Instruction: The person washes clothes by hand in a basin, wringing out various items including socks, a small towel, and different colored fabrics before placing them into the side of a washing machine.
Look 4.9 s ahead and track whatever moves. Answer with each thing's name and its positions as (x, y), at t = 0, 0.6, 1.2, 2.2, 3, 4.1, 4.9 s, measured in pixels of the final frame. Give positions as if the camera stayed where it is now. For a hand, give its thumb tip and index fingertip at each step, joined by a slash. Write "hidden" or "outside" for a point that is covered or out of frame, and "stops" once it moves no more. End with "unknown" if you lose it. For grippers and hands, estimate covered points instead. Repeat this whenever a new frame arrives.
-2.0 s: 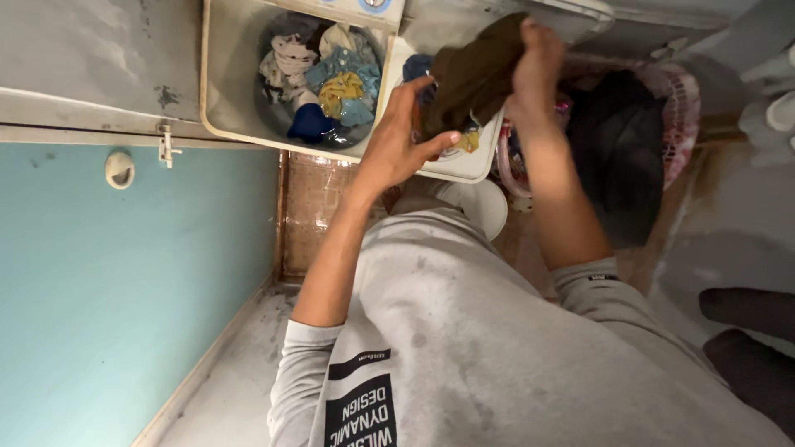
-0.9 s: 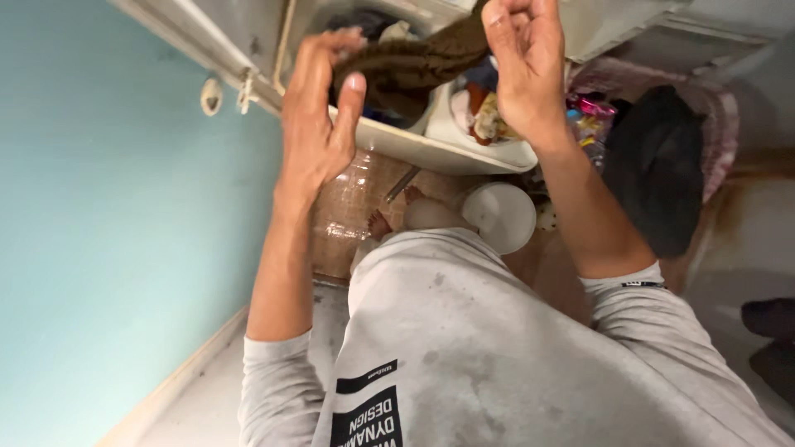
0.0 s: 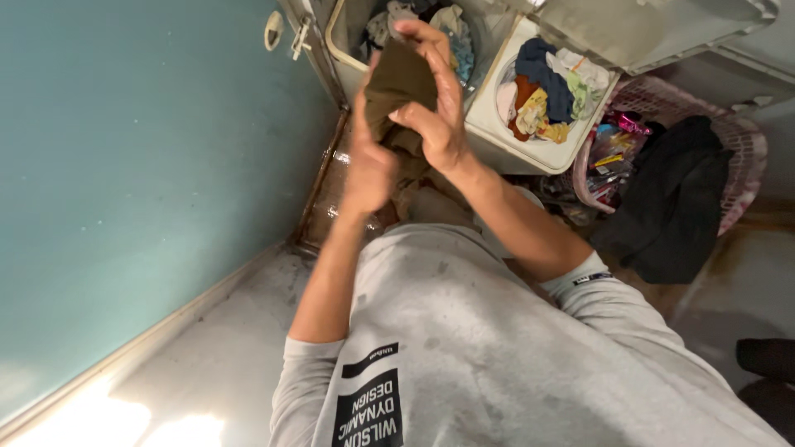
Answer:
dark brown garment: (400, 93) (395, 180) (359, 165) hidden hidden (458, 40) (458, 40)
white sock with orange stripe: (579, 68) (579, 68) (579, 68) (579, 68) (579, 68) (579, 68) (612, 49)
left hand: (402, 126)/(359, 70) (359, 155)/(366, 139) (338, 178)/(334, 138) (324, 152)/(324, 130) (318, 187)/(319, 177) (348, 220)/(322, 203) (366, 173)/(360, 168)
right hand: (395, 118)/(394, 67) (421, 89)/(335, 141) (359, 196)/(353, 118) (344, 174)/(329, 112) (340, 163)/(317, 135) (526, 83)/(540, 61) (658, 50)/(651, 51)

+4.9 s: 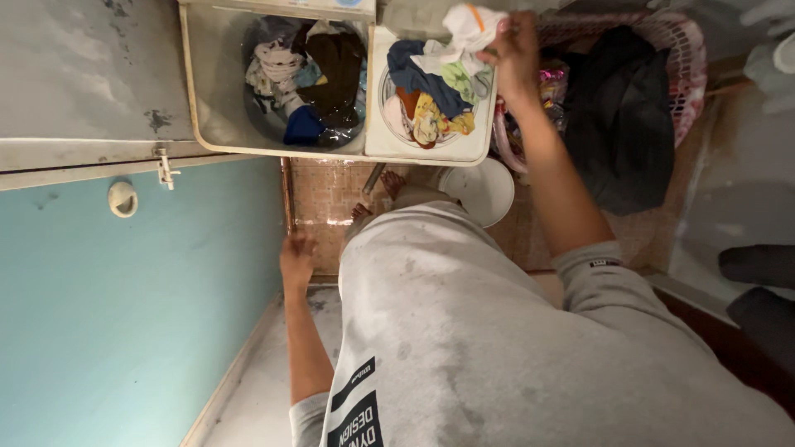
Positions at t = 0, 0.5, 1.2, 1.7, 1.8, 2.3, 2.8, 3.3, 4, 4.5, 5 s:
white sock with orange stripe: (470, 30) (440, 42) (331, 127) (313, 156) (292, 154) (269, 215) (273, 247) (322, 263) (367, 283) hidden hidden
left hand: (313, 236)/(306, 233) (421, 114)/(376, 52) (335, 145)/(331, 127) (366, 185)/(338, 149) (325, 175)/(322, 154) (225, 255)/(193, 242) (252, 278)/(267, 240) (311, 293)/(288, 238) (323, 297)/(309, 275) (303, 280)/(295, 278) (295, 269)/(277, 264)
right hand: (506, 21)/(503, 19) (542, 14)/(526, 19) (372, 140)/(358, 125) (316, 186)/(284, 169) (302, 191)/(269, 167) (273, 244)/(253, 228) (278, 257)/(269, 244) (311, 245)/(254, 270) (354, 319)/(337, 308) (315, 264)/(246, 247) (279, 260)/(230, 273)

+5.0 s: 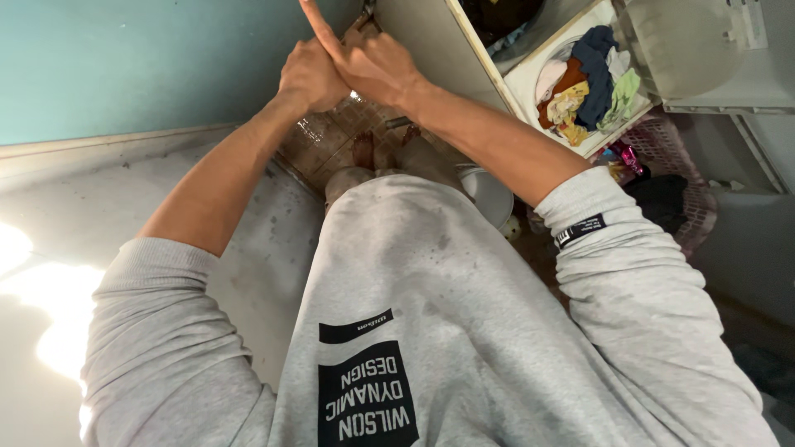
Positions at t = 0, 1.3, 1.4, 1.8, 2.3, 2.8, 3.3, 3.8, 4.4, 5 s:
light green patterned cloth: (622, 97) (633, 78) (653, 74) outside (759, 39) outside (616, 8) outside outside (401, 11)
plain greyish-white cloth: (617, 62) (617, 62) (617, 62) (775, 17) outside (555, 71) stops
left hand: (349, 79)/(333, 58) (296, 136)/(284, 125) (306, 118)/(299, 115) (467, 58)/(456, 32) (614, 68)/(618, 41) outside (490, 34)/outside (563, 5)/outside outside (413, 37)/(422, 37)
right hand: (345, 54)/(315, 5) (602, 94)/(634, 94) (628, 89)/(647, 85) (772, 50)/(791, 34) (793, 54)/outside (609, 65)/(622, 53) (628, 11)/(617, 12) outside outside outside

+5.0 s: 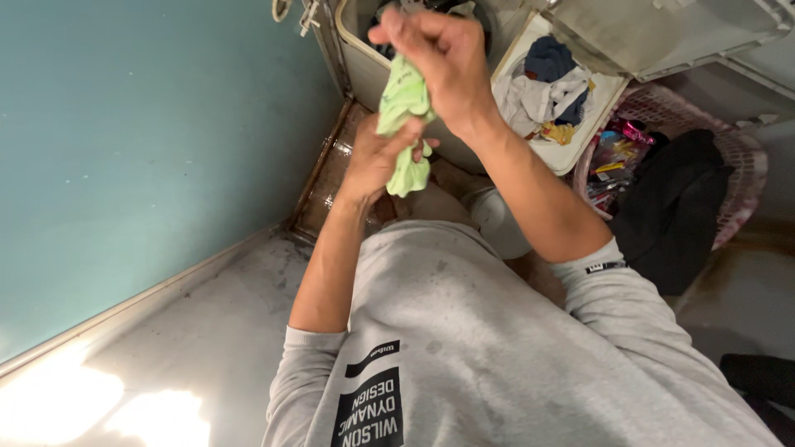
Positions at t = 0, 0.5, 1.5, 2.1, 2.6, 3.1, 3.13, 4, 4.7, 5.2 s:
light green patterned cloth: (405, 118) (374, 142) hidden hidden hidden (366, 111) (373, 100) (441, 44) stops
plain greyish-white cloth: (537, 102) (537, 102) (537, 102) (537, 102) (537, 102) (537, 102) (537, 102) (555, 86) (553, 65) (473, 34)
left hand: (415, 121)/(421, 116) (374, 105)/(343, 70) (355, 146)/(355, 128) (351, 174)/(342, 160) (350, 174)/(337, 158) (363, 155)/(337, 129) (359, 154)/(331, 131) (431, 138)/(418, 120) (539, 82)/(519, 49) (430, 28)/outside
right hand: (400, 32)/(387, 45) (437, 76)/(401, 64) (381, 185)/(351, 82) (363, 161)/(328, 115) (357, 162)/(326, 121) (377, 116)/(354, 91) (378, 111)/(365, 84) (539, 94)/(547, 92) (519, 143)/(533, 82) (482, 61)/(490, 12)

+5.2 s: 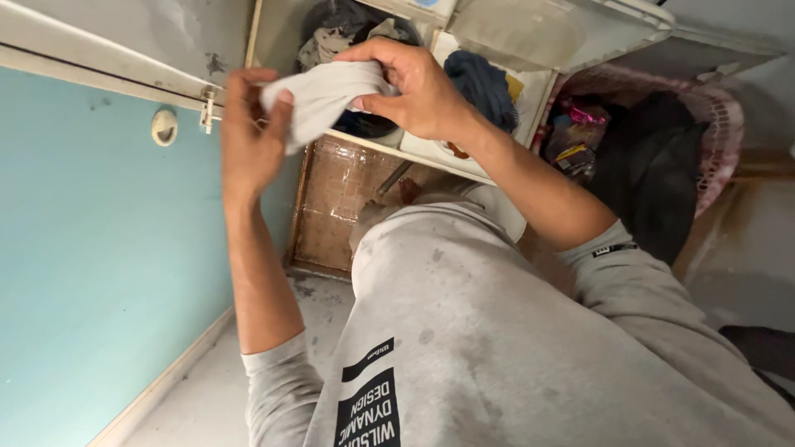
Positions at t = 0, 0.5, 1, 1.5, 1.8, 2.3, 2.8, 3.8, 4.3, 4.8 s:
plain greyish-white cloth: (323, 97) (301, 161) (295, 196) (357, 228) hidden hidden hidden (380, 81) stops
slate blue cloth: (481, 86) (481, 86) (481, 86) (481, 86) (481, 86) (481, 86) (481, 86) (475, 55) (456, 23) (271, 105)
left hand: (297, 94)/(272, 68) (282, 167)/(299, 134) (252, 171)/(244, 146) (346, 265)/(315, 208) (299, 229)/(297, 203) (311, 216)/(292, 204) (307, 224)/(304, 218) (289, 242)/(279, 242) (383, 152)/(342, 103) (393, 147)/(306, 31)
right hand: (355, 107)/(343, 63) (296, 153)/(271, 131) (309, 148)/(277, 152) (333, 239)/(324, 237) (332, 263)/(335, 254) (306, 199)/(257, 183) (295, 207)/(264, 205) (497, 96)/(501, 72) outside/(494, 9) (381, 112)/(346, 52)

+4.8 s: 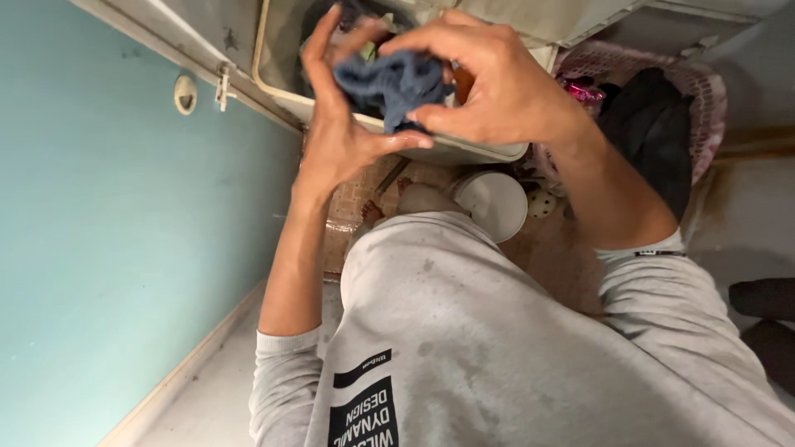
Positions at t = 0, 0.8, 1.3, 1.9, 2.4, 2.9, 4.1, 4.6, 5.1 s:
slate blue cloth: (395, 83) (311, 144) (299, 146) (316, 195) (321, 195) hidden (315, 108) (376, 29) (376, 29)
yellow patterned cloth: (493, 108) (493, 108) (493, 108) (493, 108) (493, 108) (493, 108) (493, 108) (479, 73) (516, 34)
left hand: (431, 147)/(345, 24) (303, 119)/(294, 103) (361, 195)/(307, 131) (309, 159)/(302, 149) (302, 182)/(305, 147) (314, 204)/(302, 191) (318, 190)/(283, 157) (292, 240)/(284, 233) (395, 139)/(380, 118)
right hand: (418, 112)/(389, 46) (362, 161)/(328, 126) (315, 150)/(294, 89) (365, 93)/(297, 135) (334, 223)/(300, 164) (329, 191)/(288, 150) (340, 105)/(310, 71) (462, 104)/(476, 88) (522, 42)/(526, 40)

